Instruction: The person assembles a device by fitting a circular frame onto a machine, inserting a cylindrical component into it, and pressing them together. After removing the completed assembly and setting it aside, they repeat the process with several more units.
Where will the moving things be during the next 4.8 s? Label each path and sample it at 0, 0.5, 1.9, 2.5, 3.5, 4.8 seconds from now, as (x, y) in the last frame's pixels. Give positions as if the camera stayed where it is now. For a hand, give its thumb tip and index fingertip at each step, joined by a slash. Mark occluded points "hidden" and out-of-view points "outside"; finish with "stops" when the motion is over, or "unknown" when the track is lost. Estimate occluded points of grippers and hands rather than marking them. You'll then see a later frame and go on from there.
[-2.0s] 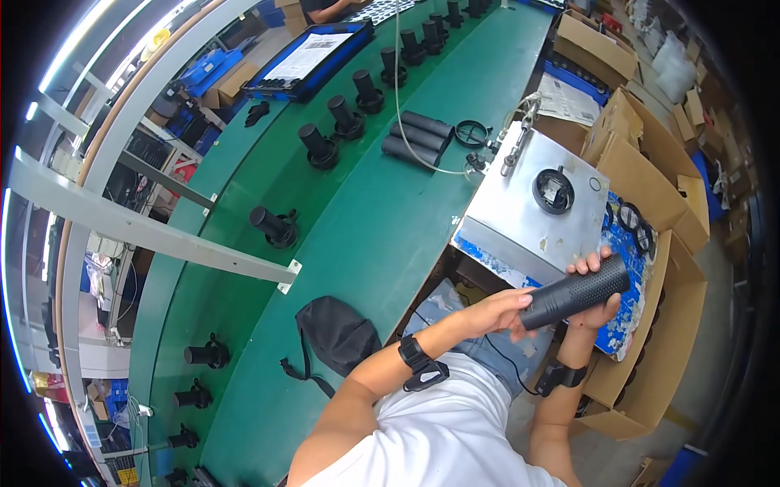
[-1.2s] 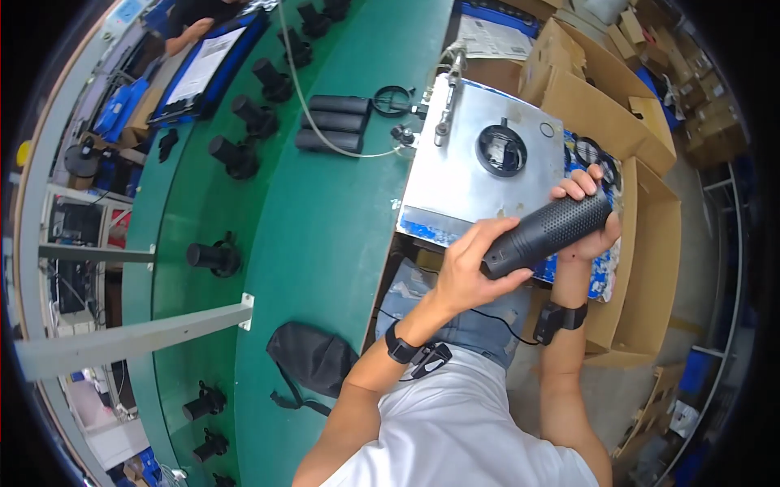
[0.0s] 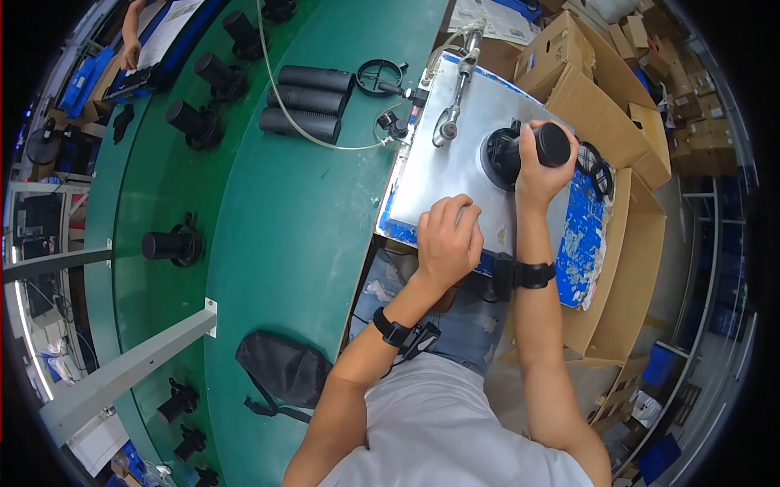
black perforated cylinder: (540, 149) (540, 146) (647, 162) (124, 326) (170, 325) (170, 325)
black circular frame: (506, 158) (506, 158) (593, 162) (155, 299) (192, 312) (192, 312)
black circular frame: (589, 159) (589, 159) (589, 159) (589, 159) (593, 161) (592, 291)
black circular frame: hidden hidden hidden hidden (544, 156) (543, 253)
left hand: (473, 227)/(476, 211) (449, 208)/(451, 197) (388, 81)/(377, 70) (144, 256)/(128, 274) (205, 292)/(182, 279) (505, 292)/(507, 265)
right hand: (524, 131)/(550, 123) (524, 139)/(538, 121) (689, 186)/(678, 105) (567, 270)/(565, 256) (557, 158)/(578, 148) (573, 277)/(576, 270)

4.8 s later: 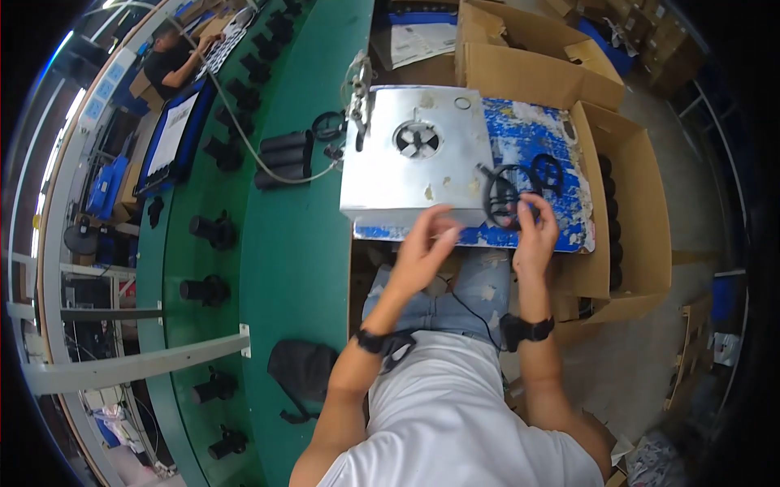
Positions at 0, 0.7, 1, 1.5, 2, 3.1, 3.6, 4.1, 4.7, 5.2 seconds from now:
black circular frame: (514, 192) (452, 227) (427, 233) (424, 230) (415, 153) (421, 137) (427, 136) (425, 136) (419, 137) (412, 137)
left hand: (446, 233)/(443, 213) (432, 234)/(421, 209) (406, 224)/(420, 226) (403, 215)/(407, 221) (417, 159)/(401, 143) (414, 140)/(398, 119) (337, 113)/(332, 117) (358, 106)/(360, 102) (427, 166)/(415, 156) (424, 166)/(413, 151)
right hand: (523, 204)/(523, 197) (461, 246)/(465, 225) (461, 239)/(475, 207) (430, 235)/(428, 209) (423, 158)/(425, 144) (415, 164)/(437, 116) (413, 159)/(447, 117) (419, 148)/(447, 116) (434, 136)/(435, 131) (431, 133)/(437, 127)

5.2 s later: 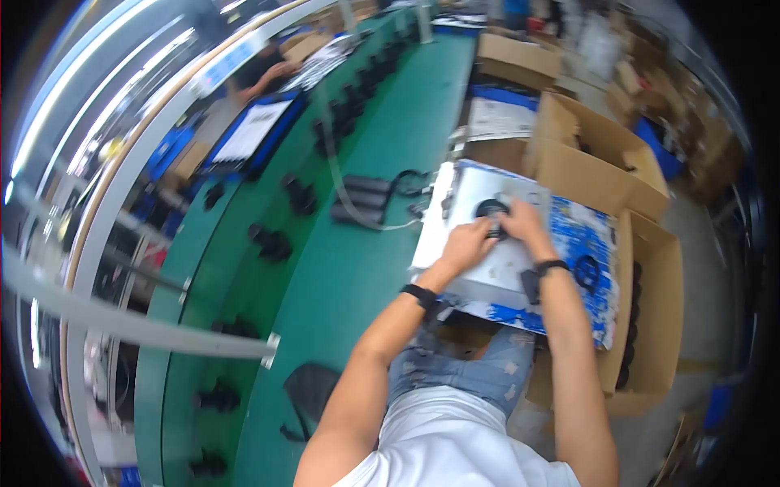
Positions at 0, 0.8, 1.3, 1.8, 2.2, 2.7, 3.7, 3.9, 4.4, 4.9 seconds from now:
black perforated cylinder: (358, 214) (358, 227) (342, 282) (471, 306) (516, 296) (513, 267) (505, 199) (511, 201) (509, 196) (508, 202)
left hand: (496, 247)/(490, 230) (366, 241)/(359, 212) (341, 285)/(342, 264) (449, 291)/(485, 306) (467, 292)/(504, 310) (465, 276)/(497, 317) (459, 319)/(473, 325) (459, 329)/(473, 335) (439, 255)/(446, 254) (425, 189)/(422, 186)
right hand: (505, 217)/(512, 213) (524, 229)/(528, 233) (534, 224)/(535, 224) (500, 270)/(461, 259) (570, 297)/(532, 247) (563, 239)/(527, 211) (499, 204)/(501, 188) (495, 201)/(502, 196) (498, 194)/(509, 193) (495, 210)/(510, 200)

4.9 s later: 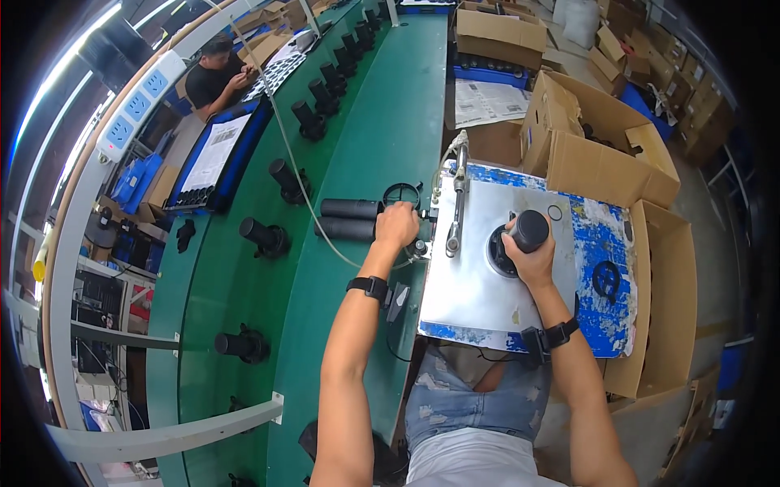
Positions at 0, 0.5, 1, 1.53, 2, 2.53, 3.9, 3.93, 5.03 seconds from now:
black perforated cylinder: (524, 235) (520, 239) (419, 374) (261, 260) (252, 277) stops
black circular frame: (508, 251) (508, 251) (370, 264) (275, 272) (267, 283) stops
black circular frame: (606, 280) (606, 280) (606, 280) (606, 280) (606, 280) (606, 276) (499, 389) (503, 384) (524, 362)
left hand: (413, 211)/(409, 207) (408, 224)/(407, 220) (449, 375)/(413, 325) (277, 252)/(254, 256) (332, 275)/(305, 262) (386, 313)/(372, 301) (478, 371)/(480, 364) (474, 370)/(480, 366) (485, 372)/(492, 358)
right hand: (505, 238)/(522, 223) (523, 229)/(535, 214) (425, 408)/(429, 329) (582, 320)/(581, 315) (614, 291)/(616, 281) (600, 291)/(605, 284) (514, 385)/(516, 344) (525, 382)/(527, 341) (524, 371)/(528, 349)

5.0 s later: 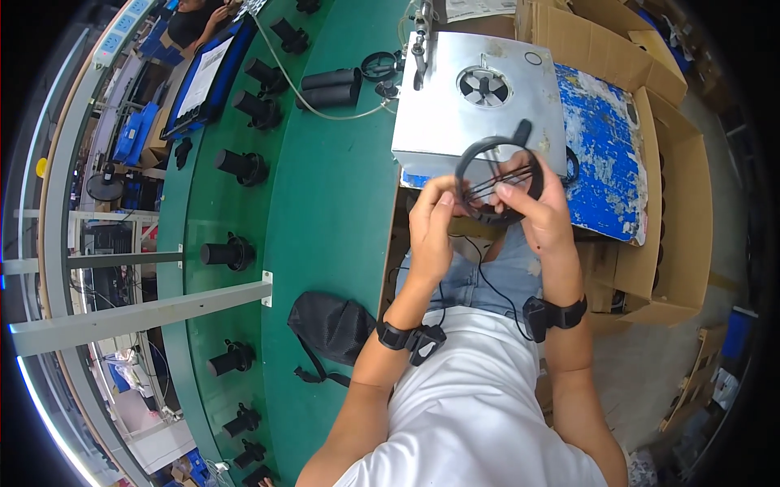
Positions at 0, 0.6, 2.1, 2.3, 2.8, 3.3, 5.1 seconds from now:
black perforated cylinder: (327, 96) (327, 96) (327, 96) (327, 96) (327, 96) (327, 96) (307, 196)
black perforated cylinder: (329, 80) (329, 80) (329, 80) (329, 80) (329, 80) (329, 80) (314, 171)
black circular frame: (498, 180) (485, 148) (472, 80) (482, 84) (495, 84) (501, 76) (474, 83)
left hand: (454, 192)/(463, 181) (485, 156)/(467, 127) (465, 86)/(454, 70) (378, 49)/(374, 54) (408, 30)/(404, 31) (519, 107)/(505, 98) (326, 184)/(316, 163)
right hand: (500, 191)/(503, 167) (495, 159)/(499, 142) (480, 110)/(497, 61) (493, 111)/(510, 67) (506, 84)/(513, 63) (514, 73)/(512, 54) (495, 93)/(490, 91)

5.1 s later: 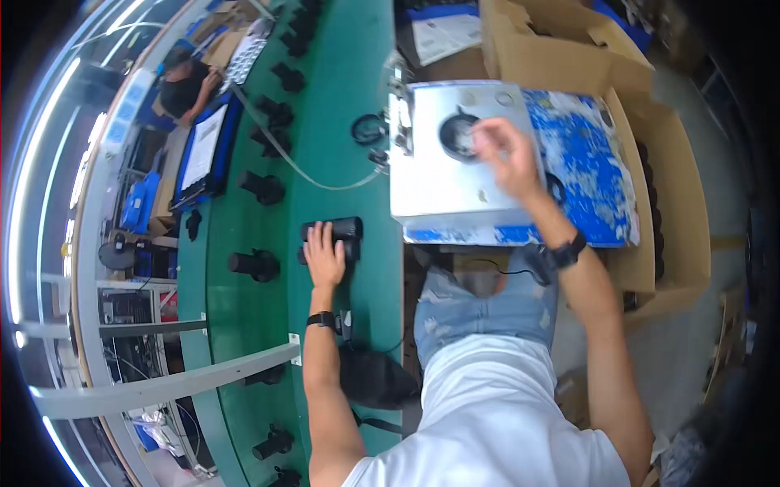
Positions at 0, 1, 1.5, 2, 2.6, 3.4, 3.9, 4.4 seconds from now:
black perforated cylinder: (329, 252) (464, 298) (526, 257) (525, 138) (486, 112) (487, 114) (487, 116) (389, 192)
black perforated cylinder: (333, 229) (336, 205) stops
left hand: (345, 240)/(333, 220) (457, 299)/(455, 268) (480, 256)/(518, 275) (481, 245)/(502, 249) (470, 255)/(481, 255) (377, 106)/(372, 106) (388, 119)/(385, 134) (414, 222)/(359, 166)
right hand: (490, 146)/(486, 145) (456, 285)/(438, 243) (581, 228)/(539, 187) (540, 127)/(536, 96) (468, 108)/(480, 95) (477, 126)/(475, 109) (476, 125)/(475, 109) (373, 247)/(356, 167)

